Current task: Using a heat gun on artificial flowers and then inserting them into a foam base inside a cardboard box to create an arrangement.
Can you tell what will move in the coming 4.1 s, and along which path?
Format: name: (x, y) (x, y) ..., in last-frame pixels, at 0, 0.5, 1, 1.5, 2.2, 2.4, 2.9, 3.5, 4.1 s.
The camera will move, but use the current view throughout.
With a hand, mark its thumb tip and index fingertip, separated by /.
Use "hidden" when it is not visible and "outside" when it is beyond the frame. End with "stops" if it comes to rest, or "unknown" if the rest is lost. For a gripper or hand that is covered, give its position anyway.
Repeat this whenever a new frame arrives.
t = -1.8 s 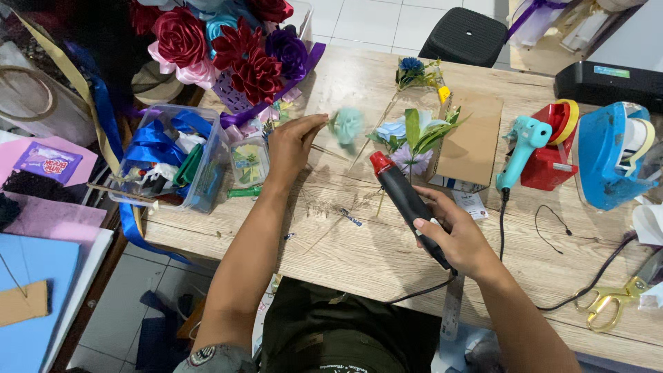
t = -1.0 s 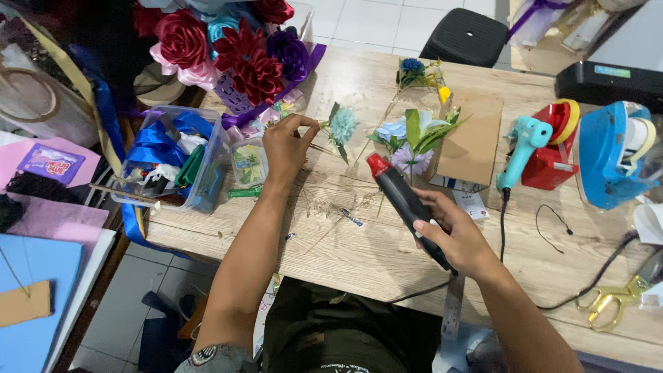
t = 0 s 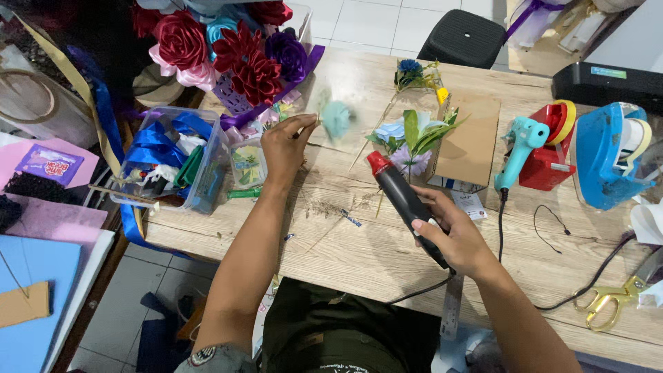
black heat gun with red nozzle: (406, 205) (412, 200) (435, 185) (432, 183) (407, 189) (405, 191) (381, 198) (359, 208) (246, 229)
pale teal flower with green leaves: (336, 118) (341, 119) (352, 99) (359, 57) (352, 117) stops
left hand: (315, 122)/(316, 120) (315, 125)/(324, 117) (327, 115)/(331, 109) (335, 87)/(339, 82) (349, 154)/(344, 140) (346, 172)/(341, 161) (383, 229)/(377, 206) (367, 240)/(355, 217) (249, 265)/(235, 243)
right hand: (415, 223)/(411, 189) (420, 219)/(419, 184) (439, 202)/(444, 174) (436, 203)/(442, 174) (407, 237)/(417, 171) (404, 238)/(422, 171) (386, 252)/(393, 193) (359, 275)/(369, 202) (326, 245)/(318, 219)

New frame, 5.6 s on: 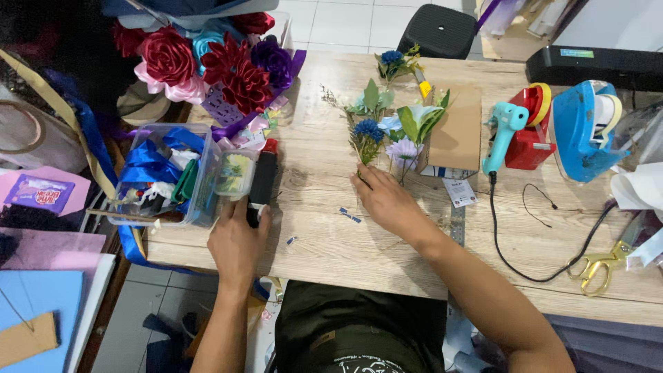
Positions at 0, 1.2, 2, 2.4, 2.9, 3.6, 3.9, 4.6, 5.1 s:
light blue lily with leaves: (420, 119) (395, 105) (388, 109) (384, 111) (385, 113) (386, 112) (393, 107) (389, 106) (386, 120)
dark blue flower sprig with fern: (367, 133) (343, 126) stops
left hand: (266, 209)/(247, 199) (394, 147)/(398, 145) (397, 148)/(400, 145) (393, 147)/(395, 142) (398, 149)/(396, 143) (383, 145)/(377, 137) (389, 150)/(380, 135) (378, 139)/(379, 128) (384, 142)/(380, 135)
right hand: (360, 195)/(351, 177) (391, 167)/(391, 169) (392, 167)/(392, 169) (391, 164)/(388, 167) (392, 163)/(387, 166) (391, 166)/(389, 167) stops

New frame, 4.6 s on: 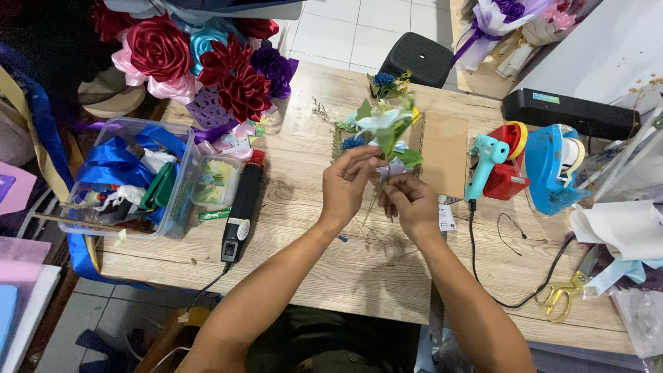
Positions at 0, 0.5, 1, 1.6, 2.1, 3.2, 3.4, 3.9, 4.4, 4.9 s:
light blue lily with leaves: (385, 126) (381, 140) (388, 140) (413, 139) (392, 143) (387, 141) (468, 98) (490, 113) (490, 134) (523, 140)
cardboard box with white foam inside: (443, 156) (443, 156) (443, 156) (443, 156) (443, 156) (443, 156) (443, 156) (440, 158) (397, 148) (402, 152)
left hand: (376, 159)/(378, 148) (380, 163)/(376, 155) (382, 165)/(380, 160) (394, 185)/(402, 178) (383, 175)/(380, 168) (386, 170)/(387, 172) (393, 172)/(397, 163) (421, 206)/(415, 168) (395, 176)/(377, 158) (392, 190)/(371, 134)
right hand: (388, 187)/(385, 189) (383, 189)/(382, 189) (382, 187)/(378, 190) (386, 187)/(382, 189) (383, 189)/(381, 192) (384, 189)/(381, 191) (444, 161)/(441, 162) (470, 170)/(469, 167) (438, 171)/(432, 174) (460, 168)/(454, 171)

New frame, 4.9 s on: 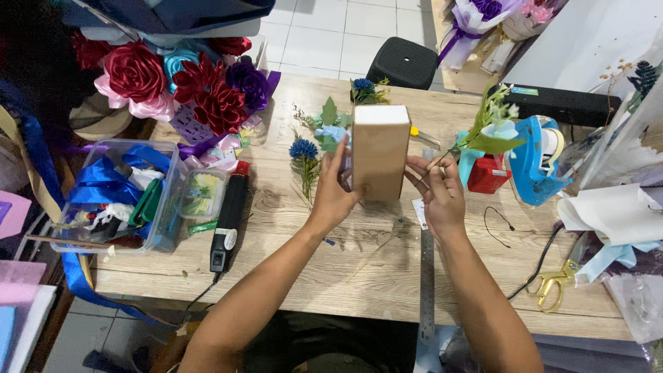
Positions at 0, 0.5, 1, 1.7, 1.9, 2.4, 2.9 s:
light blue lily with leaves: (492, 133) (522, 129) (513, 135) (481, 131) (476, 140) (493, 108) (482, 62)
cardboard box with white foam inside: (379, 153) (408, 168) (404, 171) (407, 171) (406, 172) (406, 176) (402, 182)
left hand: (370, 190)/(347, 138) (380, 196)/(378, 153) (395, 195)/(374, 160) (395, 194)/(374, 160) (394, 196)/(373, 160) (395, 194)/(372, 159) (394, 190)/(371, 158)
right hand: (435, 164)/(430, 168) (460, 164)/(455, 166) (468, 162)/(466, 164) (444, 154)/(447, 152) (447, 152)/(445, 150) (444, 142)/(444, 144) (436, 125)/(433, 125)

